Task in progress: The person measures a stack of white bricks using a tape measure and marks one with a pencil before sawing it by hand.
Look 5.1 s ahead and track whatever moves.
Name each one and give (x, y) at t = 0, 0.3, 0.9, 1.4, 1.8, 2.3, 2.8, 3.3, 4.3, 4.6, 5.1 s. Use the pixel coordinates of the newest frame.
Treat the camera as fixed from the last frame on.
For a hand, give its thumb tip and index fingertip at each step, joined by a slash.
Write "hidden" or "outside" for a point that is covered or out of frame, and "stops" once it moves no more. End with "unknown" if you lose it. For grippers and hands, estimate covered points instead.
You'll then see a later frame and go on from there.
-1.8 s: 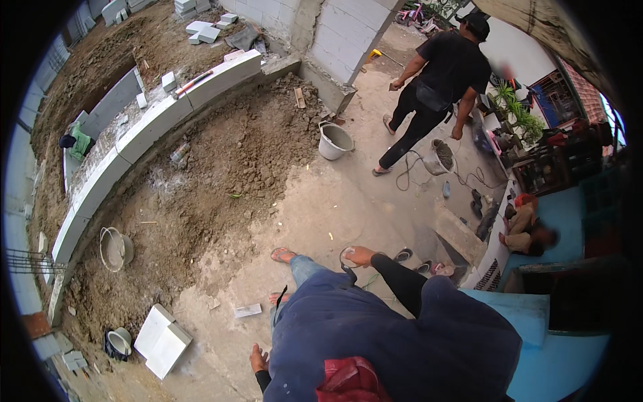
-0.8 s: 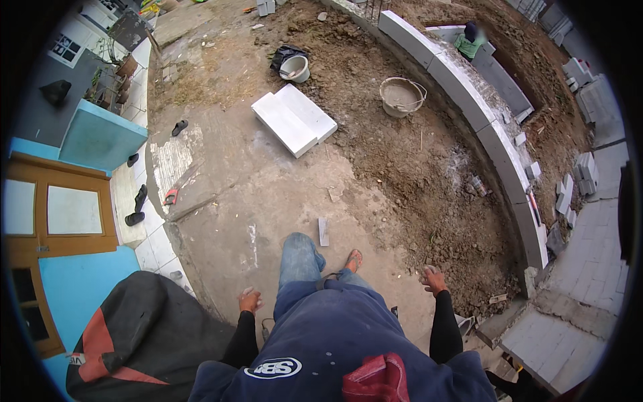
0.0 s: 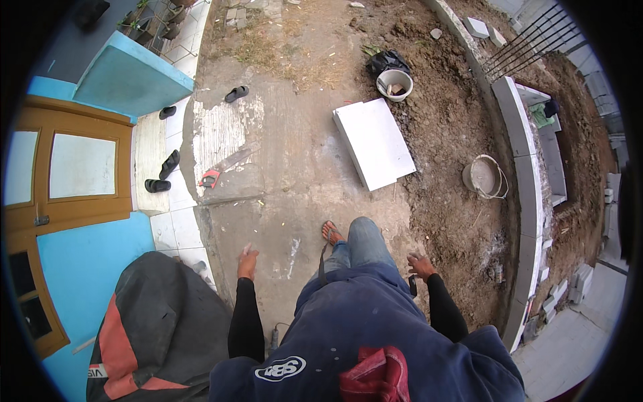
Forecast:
left hand: (258, 250)/(250, 243) (281, 192)/(279, 186) (262, 127)/(264, 138) (235, 19)/(235, 21) (264, 7)/(263, 8) outside outside outside outside outside outside
right hand: (409, 256)/(411, 254) (407, 213)/(409, 217) (366, 71)/(370, 76) (343, 75)/(350, 81) (355, 3)/(358, 9) outside outside outside outside outside outside

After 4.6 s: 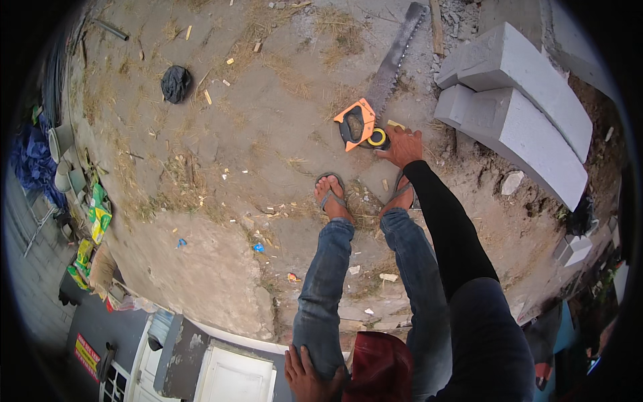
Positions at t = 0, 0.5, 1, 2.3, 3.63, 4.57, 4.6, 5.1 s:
black and yellow tape measure: (378, 139) (383, 369) outside (556, 361) (581, 306) (598, 287) (601, 285) hidden
left hand: (328, 367)/(301, 347) (321, 355)/(290, 327) outside/(414, 377) (551, 335)/(548, 323) (581, 291)/(579, 291) (599, 277)/(596, 275) (601, 274)/(598, 272) unknown
right hand: (380, 153)/(389, 133) (374, 358)/(390, 333) outside (447, 359)/(440, 356) (515, 344)/(513, 339) (574, 312)/(573, 311) (578, 308)/(577, 307) (590, 292)/(588, 291)

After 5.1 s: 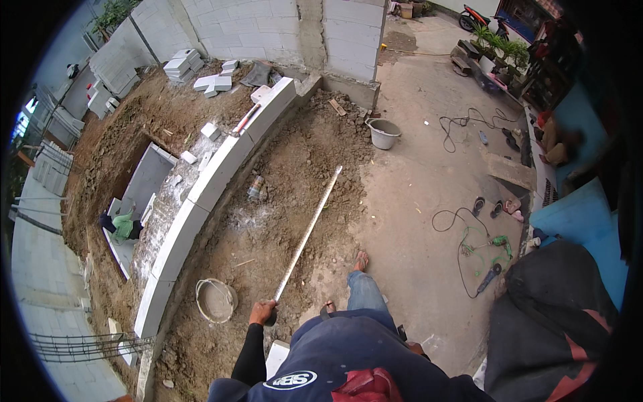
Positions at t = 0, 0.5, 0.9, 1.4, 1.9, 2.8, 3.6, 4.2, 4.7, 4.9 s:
black and yellow tape measure: (270, 317) (286, 241) (284, 179) (281, 137) (267, 111) (272, 117) (280, 118) stops
left hand: (273, 302)/(276, 305) (287, 224)/(289, 231) (287, 166)/(287, 173) (284, 129)/(283, 137) (268, 106)/(266, 113) (272, 113)/(271, 119) (282, 113)/(278, 121) stops
right hand: (402, 341)/(403, 343) (383, 151)/(385, 155) (351, 117)/(353, 126) (312, 92)/(311, 100) (298, 79)/(299, 84) (299, 75)/(298, 81) (306, 86)/(308, 91) stops

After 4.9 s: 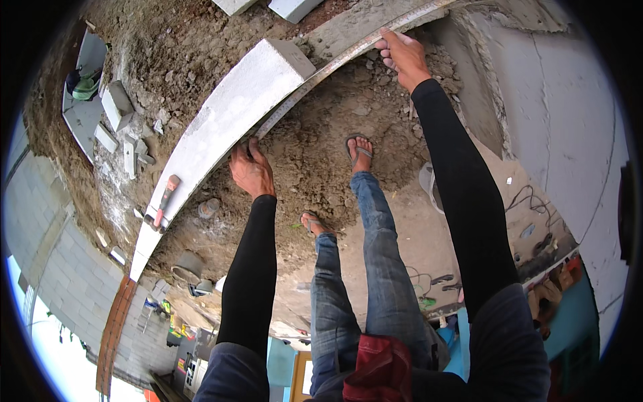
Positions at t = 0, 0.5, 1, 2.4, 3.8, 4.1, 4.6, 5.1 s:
black and yellow tape measure: (247, 149) (246, 147) (244, 145) (245, 144) (212, 158) stops
left hand: (254, 138)/(241, 145) (253, 136)/(245, 142) (253, 135)/(245, 140) (254, 135)/(246, 140) (219, 146)/(215, 155) (222, 145)/(216, 153) (220, 146)/(214, 155) (216, 145)/(210, 153)
right hand: (384, 32)/(384, 32) (383, 30)/(382, 31) (387, 27)/(382, 31) (387, 28)/(383, 32) (388, 16)/(384, 22) stops

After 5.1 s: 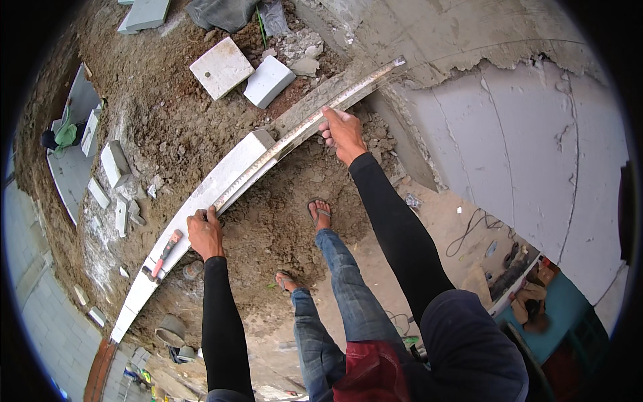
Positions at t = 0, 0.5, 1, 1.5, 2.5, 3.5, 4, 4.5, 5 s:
black and yellow tape measure: (206, 217) (205, 212) (203, 210) (204, 209) (316, 372) (336, 383) (321, 382) outside outside
left hand: (211, 208)/(205, 215) (212, 203)/(205, 210) (210, 202)/(203, 209) (210, 201)/(204, 207) (310, 367)/(311, 364) (329, 383)/(332, 380) (314, 382)/(317, 377) outside/(299, 401) outside/(268, 401)
right hand: (326, 110)/(325, 111) (329, 106)/(328, 108) (330, 104)/(329, 106) (331, 102)/(333, 105) (309, 339)/(313, 333) (225, 344)/(222, 336) (206, 387)/(202, 381) (224, 388)/(222, 383) (203, 395)/(202, 391)

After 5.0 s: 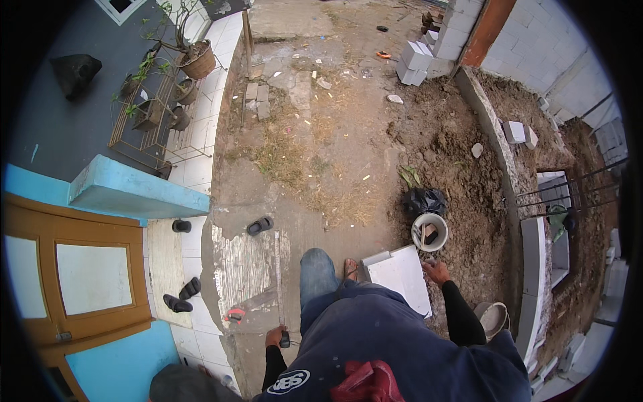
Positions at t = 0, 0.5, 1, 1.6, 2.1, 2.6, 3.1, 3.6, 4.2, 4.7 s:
black and yellow tape measure: (284, 339) (247, 222) (276, 84) (303, 29) (323, 4) outside outside outside (458, 39) (463, 43)
left hand: (283, 327)/(287, 330) (253, 208)/(253, 214) (287, 80)/(286, 85) (312, 27)/(310, 32) (330, 4)/(329, 8) outside outside outside (461, 40)/(463, 42) (465, 47)/(464, 47)
right hand: (424, 264)/(424, 264) (418, 205)/(416, 212) (391, 138)/(388, 143) (404, 59)/(404, 64) (370, 48)/(369, 50) (407, 8)/(407, 13) (383, 5)/(381, 8) (402, 14)/(399, 16) (421, 33)/(415, 36) (432, 35)/(423, 38)

